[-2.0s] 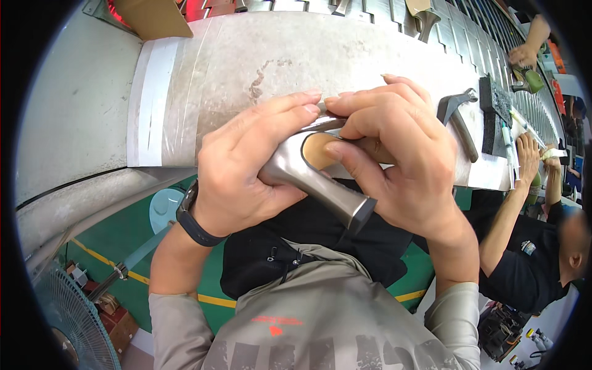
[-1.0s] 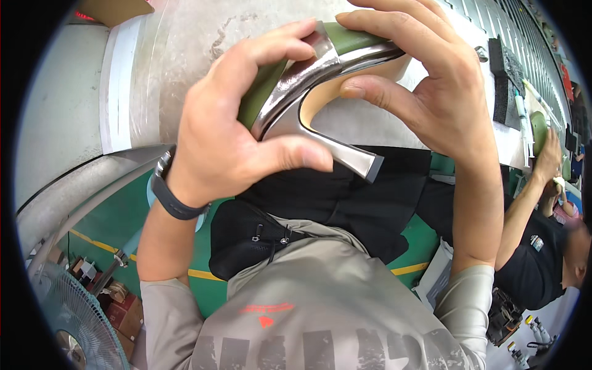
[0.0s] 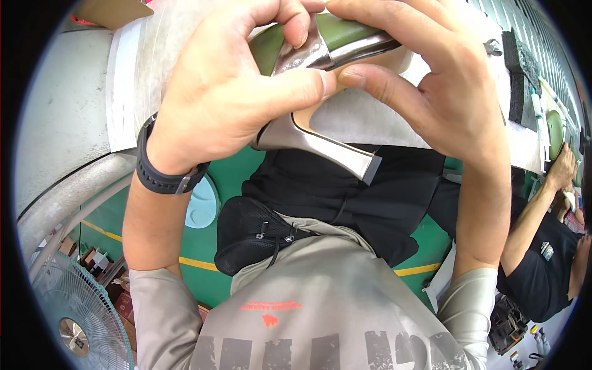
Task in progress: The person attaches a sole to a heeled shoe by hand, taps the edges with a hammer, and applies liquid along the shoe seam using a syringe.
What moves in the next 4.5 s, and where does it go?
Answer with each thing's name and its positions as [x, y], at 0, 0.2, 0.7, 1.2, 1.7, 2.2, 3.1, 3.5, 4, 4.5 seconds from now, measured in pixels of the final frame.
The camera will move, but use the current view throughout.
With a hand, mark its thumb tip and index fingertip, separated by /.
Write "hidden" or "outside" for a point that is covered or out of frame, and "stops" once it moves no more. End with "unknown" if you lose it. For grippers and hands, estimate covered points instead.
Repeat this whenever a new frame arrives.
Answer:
silver high-heeled shoe with rhinestone strap on green last: [310, 57] [312, 58] [363, 42] [377, 41] [373, 44] [373, 43] [371, 43] [341, 43] [349, 36] [339, 45]
cobbler's hammer: [493, 50] [493, 50] [478, 64] [522, 101] [524, 24] hidden [473, 129] [433, 150] [385, 175] [508, 130]
left hand: [331, 87]/[301, 41] [318, 79]/[297, 43] [345, 71]/outside [383, 85]/outside [362, 92]/outside [357, 88]/outside [366, 83]/outside [328, 70]/outside [344, 56]/[347, 6] [368, 23]/outside
right hand: [358, 72]/[346, 5] [360, 75]/[350, 12] [477, 74]/[487, 52] [477, 80]/[470, 57] [489, 26]/[458, 11] outside [419, 105]/[445, 70] [375, 126]/[409, 88] [346, 157]/[350, 113] [434, 95]/[443, 53]

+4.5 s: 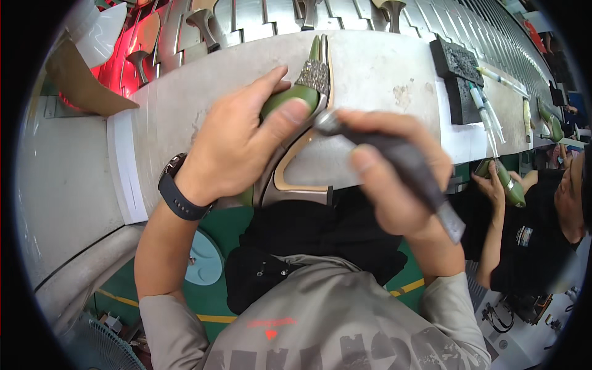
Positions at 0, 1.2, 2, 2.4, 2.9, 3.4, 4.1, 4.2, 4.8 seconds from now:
silver high-heeled shoe with rhinestone strap on green last: [289, 125] [342, 79] [275, 208] [246, 166] [249, 168] [247, 168] [246, 165] [248, 164] [244, 168]
cobbler's hammer: [398, 166] [472, 254] [528, 334] [353, 282] [350, 287] [355, 247] [353, 243] [355, 242] [333, 302]
left hand: [303, 106]/[286, 67] [372, 133]/outside [369, 210]/[432, 162] [313, 214]/[264, 204] [309, 214]/[270, 209] [283, 219]/[278, 220] [277, 223]/[281, 226] [281, 222]/[284, 224] [286, 220]/[286, 215]
right hand: [355, 152]/[357, 116] [429, 246]/[475, 169] unknown

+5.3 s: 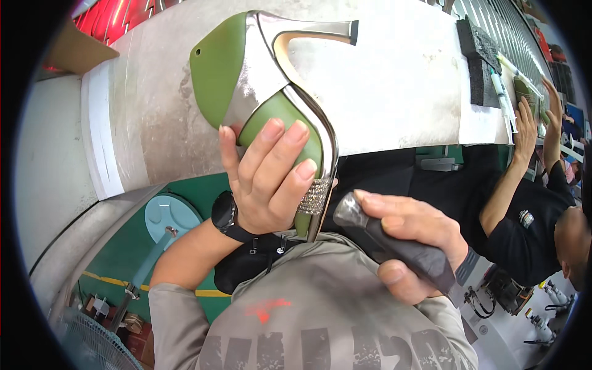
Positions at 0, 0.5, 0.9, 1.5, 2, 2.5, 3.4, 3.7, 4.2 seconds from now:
silver high-heeled shoe with rhinestone strap on green last: [273, 106] [277, 113] [280, 118] [282, 122] [287, 126] [284, 122] [272, 106] [268, 103] [269, 102]
cobbler's hammer: [407, 252] [425, 229] [431, 200] [425, 108] [371, 32] [366, 44] [423, 186] [410, 205] [421, 203]
left hand: [332, 180]/[309, 158] [315, 177]/[316, 179] [319, 176]/[322, 180] [325, 184]/[327, 185] [334, 193]/[334, 188] [332, 184]/[330, 178] [310, 154]/[309, 153] [309, 155]/[310, 154] [320, 160]/[317, 154]
right hand: [377, 275]/[388, 217] [375, 238]/[385, 189] [394, 216]/[393, 168] [404, 121]/[384, 106] [332, 68]/[335, 60] [337, 46]/[334, 49] [380, 176]/[383, 138] [374, 205]/[380, 160] [382, 192]/[388, 148]

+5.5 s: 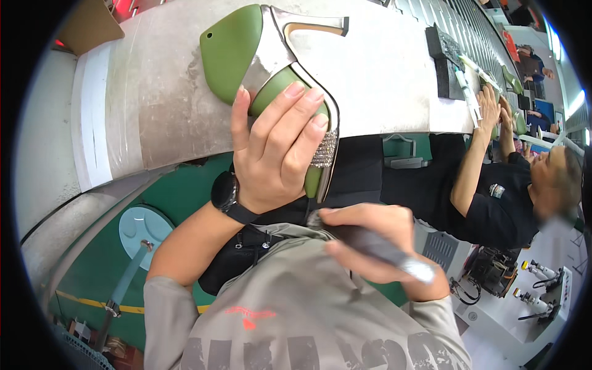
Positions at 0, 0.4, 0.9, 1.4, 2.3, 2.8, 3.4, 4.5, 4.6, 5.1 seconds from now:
silver high-heeled shoe with rhinestone strap on green last: [276, 85] [273, 75] [270, 82] [277, 97] [317, 201] [338, 231] [337, 244] [266, 197] [241, 184] [244, 121]
cobbler's hammer: [370, 245] [411, 165] [421, 143] [380, 38] [378, 47] stops
left hand: [316, 129]/[321, 119] [314, 120]/[320, 110] [312, 128]/[316, 120] [325, 146]/[329, 137] [162, 98]/[246, 63] [232, 158]/[303, 97] [279, 229]/[308, 129] [304, 251]/[254, 98] [279, 250]/[235, 77] [226, 148]/[245, 99]
right hand: [338, 236]/[337, 206] [388, 154]/[383, 127] [456, 108]/[418, 102] outside [374, 268]/[331, 178] [358, 283]/[345, 225] [367, 302]/[334, 247] [401, 179]/[408, 139] [453, 124]/[449, 107] [471, 99]/[463, 81]

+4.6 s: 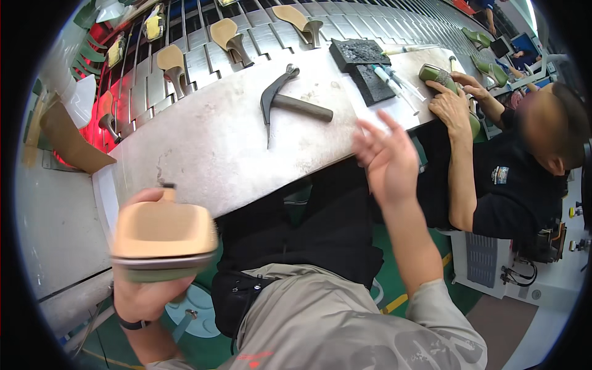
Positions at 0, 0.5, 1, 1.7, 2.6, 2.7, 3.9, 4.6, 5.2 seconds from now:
silver high-heeled shoe with rhinestone strap on green last: [165, 239] [198, 200] [201, 206] [205, 207] [202, 206] [204, 206] [107, 218] [96, 214] [92, 218]
syringe with teal tip: [392, 85] [386, 85] [297, 221] [273, 231] [290, 236] [292, 237] [395, 83] stops
tan sole with metallic heel: [229, 40] [229, 40] [229, 40] [229, 40] [229, 40] [229, 40] [229, 40] [254, 33] [239, 34]
tan sole with metallic heel: [298, 21] [298, 21] [298, 21] [298, 21] [298, 21] [298, 21] [298, 21] [298, 21] [327, 15]
left hand: [186, 271]/[157, 188] [188, 222]/[189, 189] [187, 229]/[186, 196] [186, 229]/[186, 197] [188, 226]/[188, 192] [188, 228]/[188, 193] [80, 220]/[101, 198] [92, 237]/[88, 232] [206, 81]/[188, 54]
right hand: [381, 128]/[380, 111] [396, 90]/[386, 77] [337, 296]/[315, 239] [305, 285]/[290, 253] [321, 281]/[304, 262] [323, 284]/[306, 262] [359, 135]/[351, 131] [267, 41]/[277, 32] [324, 21]/[324, 18]

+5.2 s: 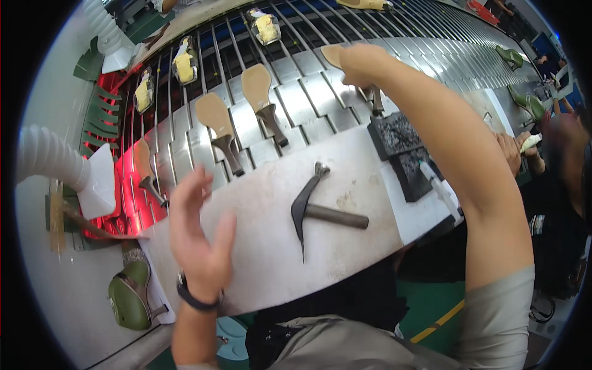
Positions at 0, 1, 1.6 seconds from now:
tan sole with metallic heel: [356, 72] [291, 58] [254, 226]
soleless shoe upper on green last: [265, 27] [187, 85] [189, 288]
left hand: [228, 211]/[199, 171] [183, 111]/[169, 95] [196, 316]/[177, 306]
right hand: [353, 75]/[351, 69] [301, 80]/[304, 79] [286, 231]/[288, 206]

